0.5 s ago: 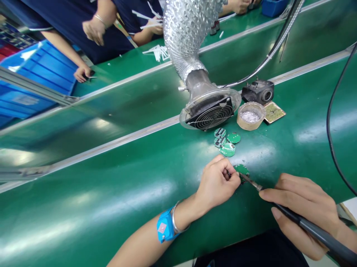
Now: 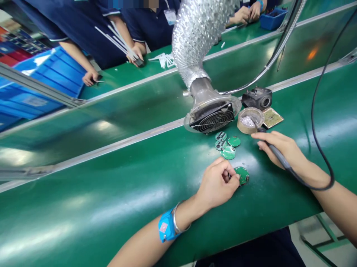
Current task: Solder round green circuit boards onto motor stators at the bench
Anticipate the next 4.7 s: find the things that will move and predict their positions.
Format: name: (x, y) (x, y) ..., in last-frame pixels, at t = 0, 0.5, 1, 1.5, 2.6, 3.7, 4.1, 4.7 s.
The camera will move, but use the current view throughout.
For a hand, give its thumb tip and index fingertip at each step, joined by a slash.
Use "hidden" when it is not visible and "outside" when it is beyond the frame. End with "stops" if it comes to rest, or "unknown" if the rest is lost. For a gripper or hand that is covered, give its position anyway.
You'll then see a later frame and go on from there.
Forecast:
soldering iron: (274, 151) (265, 179) (267, 183) (267, 176) (270, 175) (268, 181) (264, 185) (257, 193)
motor stator with round green circuit board: (239, 176) (233, 176) (237, 175) (238, 174) (240, 173) (240, 178) (241, 179) (241, 183)
left hand: (235, 177)/(233, 180) (242, 186)/(235, 171) (237, 182)/(235, 172) (235, 182)/(234, 179) (241, 182)/(235, 172) (243, 199)/(247, 173) (245, 190)/(245, 176) (242, 190)/(245, 172)
right hand: (261, 143)/(254, 138) (240, 171)/(235, 174) (250, 179)/(242, 175) (246, 182)/(241, 175) (249, 181)/(246, 174) (244, 190)/(244, 171) (241, 199)/(246, 171) (243, 188)/(244, 175)

